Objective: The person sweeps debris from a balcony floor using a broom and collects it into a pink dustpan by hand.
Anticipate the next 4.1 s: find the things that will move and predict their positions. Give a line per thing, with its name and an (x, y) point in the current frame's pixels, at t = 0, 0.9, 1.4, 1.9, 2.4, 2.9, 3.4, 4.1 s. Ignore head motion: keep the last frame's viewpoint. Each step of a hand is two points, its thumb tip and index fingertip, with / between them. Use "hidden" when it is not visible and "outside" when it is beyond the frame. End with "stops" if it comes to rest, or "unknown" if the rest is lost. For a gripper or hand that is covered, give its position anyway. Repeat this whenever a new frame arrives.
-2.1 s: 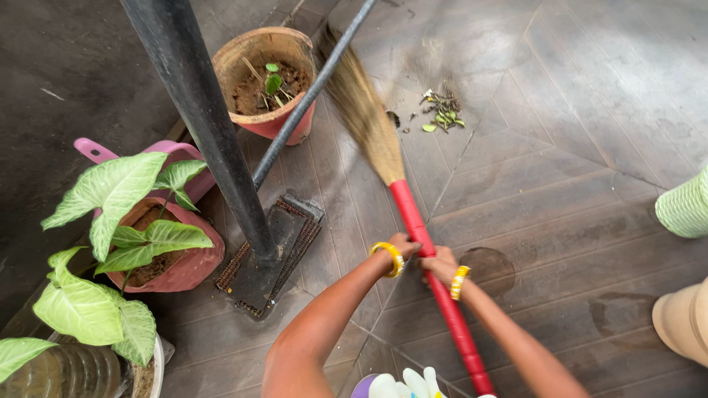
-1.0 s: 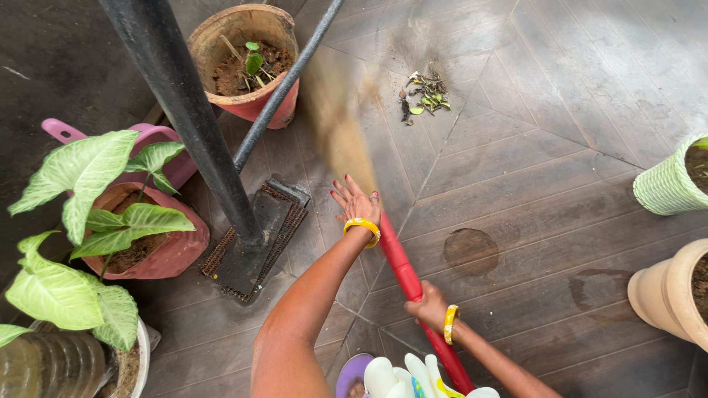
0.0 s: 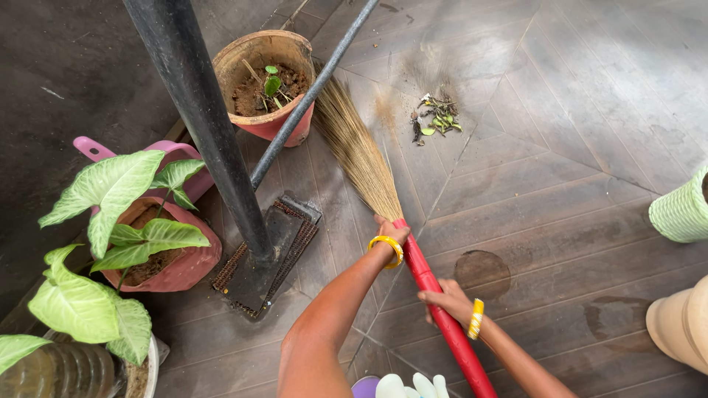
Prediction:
grass broom with red handle: (399, 224) (420, 194) (382, 199) (372, 171) (475, 138) (460, 215) (549, 204) (499, 269)
pile of leaves and dirt: (437, 117) (437, 117) (437, 117) (437, 117) (437, 117) (389, 159) (379, 185) (379, 185)
left hand: (407, 230)/(370, 216) (390, 222)/(364, 208) (354, 217)/(335, 212) (343, 217)/(336, 215) (349, 218)/(344, 213) (381, 226)/(373, 206) (425, 223)/(422, 193) (441, 227)/(444, 193)
right hand: (421, 296)/(428, 297) (429, 250)/(431, 239) (378, 249)/(385, 246) (364, 213)/(370, 215) (473, 187)/(484, 184) (488, 262)/(498, 248) (553, 262)/(572, 255) (525, 325)/(537, 313)

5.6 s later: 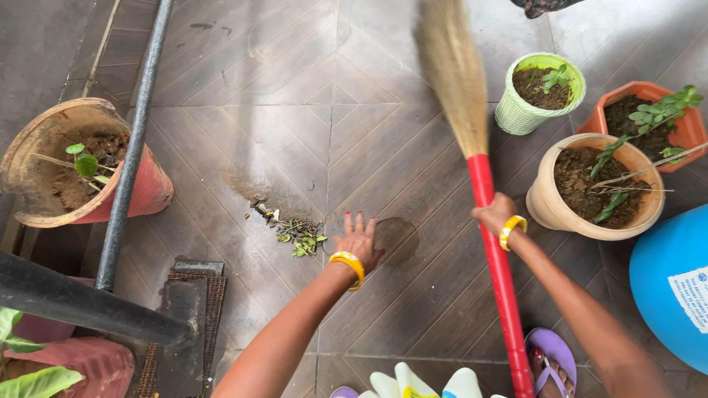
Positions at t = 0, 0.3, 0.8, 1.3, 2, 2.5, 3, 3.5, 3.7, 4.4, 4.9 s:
grass broom with red handle: (478, 159) (467, 167) (379, 191) (380, 238) (394, 233) (419, 252) (434, 276) (445, 283) (427, 268) (418, 282) (355, 288)
pile of leaves and dirt: (293, 230) (293, 230) (293, 230) (315, 254) (339, 270) stops
left hand: (384, 251)/(372, 217) (388, 259)/(379, 224) (359, 267)/(348, 237) (329, 253)/(322, 224) (336, 241)/(310, 219) (332, 239)/(308, 217) (310, 248)/(282, 227) (280, 272)/(268, 247) (295, 266)/(278, 242) (316, 263)/(329, 230) (262, 260)/(257, 245)
right hand: (475, 212)/(482, 209) (474, 218)/(479, 217) (417, 223)/(419, 209) (432, 252)/(428, 239) (439, 252)/(439, 237) (458, 276)/(461, 255) (428, 281)/(428, 258) (435, 284)/(435, 263) (420, 266)/(420, 244) (411, 278)/(408, 256) (358, 284)/(353, 263)

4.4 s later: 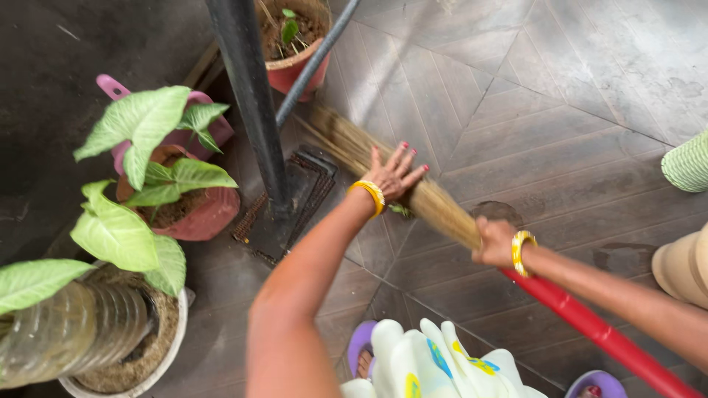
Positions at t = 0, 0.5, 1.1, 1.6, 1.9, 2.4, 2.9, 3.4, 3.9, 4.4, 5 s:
grass broom with red handle: (492, 254) (427, 227) (405, 187) (373, 170) stops
red flower pot with small seedling: (290, 40) (290, 40) (290, 40) (290, 40) (290, 40) (218, 35) (221, 32) (238, 41) (243, 52) (251, 50) (256, 49)
left hand: (396, 189)/(427, 166) (345, 163)/(347, 148) (340, 166)/(337, 158) (280, 104)/(277, 86) (267, 118)/(256, 98) (263, 120)/(252, 101) (256, 117)/(241, 93) (255, 110)/(244, 91) (256, 118)/(243, 95) (264, 124)/(250, 100) (286, 145)/(279, 122)
right hand: (475, 252)/(483, 232) (419, 231)/(425, 210) (407, 195)/(408, 180) (346, 140)/(355, 129) (292, 95)/(288, 86) (261, 106)/(264, 100) (247, 98)/(248, 90) (272, 58)/(271, 53) (253, 40)/(247, 39) (220, 97)/(223, 92) (196, 79)/(200, 69)

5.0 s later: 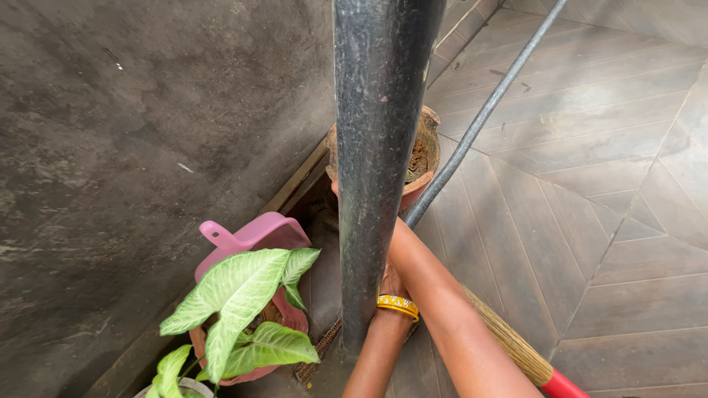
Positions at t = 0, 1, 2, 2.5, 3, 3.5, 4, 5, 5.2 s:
grass broom with red handle: (548, 379) (548, 379) outside outside outside outside outside outside outside
left hand: (405, 268)/(402, 240) (396, 256)/(389, 233) (452, 335)/(451, 297) (436, 328)/(442, 299) (426, 314)/(416, 318) (362, 321)/(371, 321) (297, 273)/(289, 267) (202, 263)/(198, 259) (201, 256)/(194, 253)
right hand: (327, 184)/(333, 172) (359, 185)/(364, 171) (527, 355)/(534, 331) (554, 370)/(561, 342) (551, 341)/(554, 318) (542, 381)/(552, 350) (521, 370)/(543, 346) (527, 373)/(542, 346) (504, 375)/(516, 348)

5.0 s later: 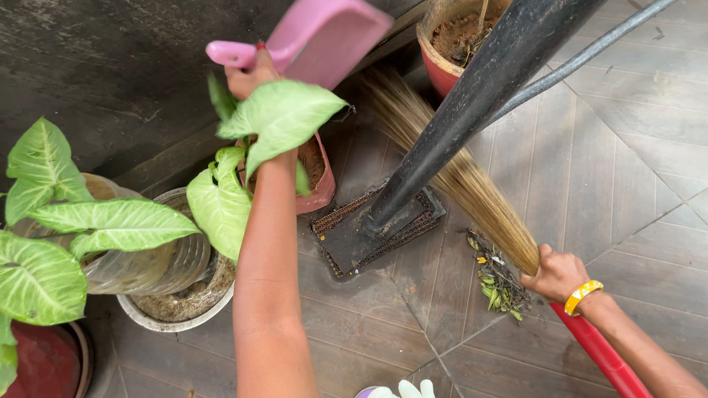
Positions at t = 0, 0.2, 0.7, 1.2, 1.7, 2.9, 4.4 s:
grass broom with red handle: (550, 287) (530, 276) (473, 239) (493, 212) (570, 265) (569, 288) (586, 346)
pink plastic dustpan: (319, 39) (318, 30) (320, 33) (344, 15) outside outside (373, 62)
left hand: (258, 44)/(251, 42) (260, 33)/(251, 32) (267, 24)/(255, 22) (289, 13)/(277, 16) outside outside outside
right hand: (523, 276)/(546, 260) (504, 269)/(525, 251) (460, 240)/(465, 225) (489, 227)/(488, 211) (548, 268)/(562, 248) (538, 280)/(561, 261) (551, 308)/(567, 300)

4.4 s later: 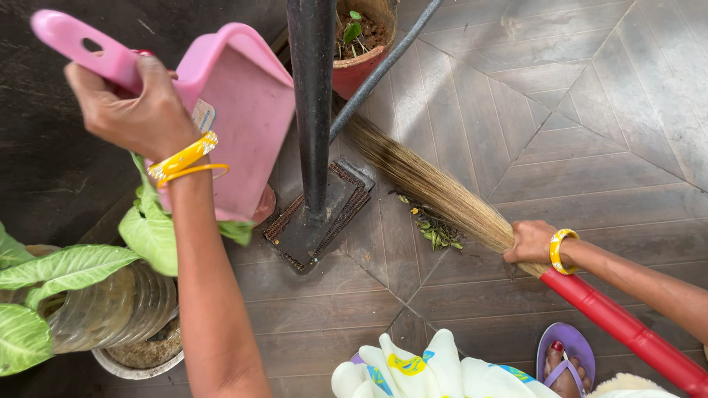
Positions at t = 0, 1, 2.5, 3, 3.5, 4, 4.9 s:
grass broom with red handle: (542, 271) (553, 275) (527, 212) (594, 227) (603, 245) (563, 189) (606, 272)
pink plastic dustpan: (230, 119) (334, 289) (409, 247) stops
left hand: (139, 56)/(121, 65) (319, 226)/(309, 225) (418, 227)/(419, 222) (432, 208)/(442, 180) (449, 205)/(469, 159) (427, 183)/(417, 145) (424, 187)/(416, 152)
right hand: (508, 255)/(519, 243) (518, 261)/(531, 243) (499, 208)/(514, 193) (562, 218)/(574, 200) (568, 246)/(580, 220) (543, 192)/(539, 188) (560, 253)/(572, 231)

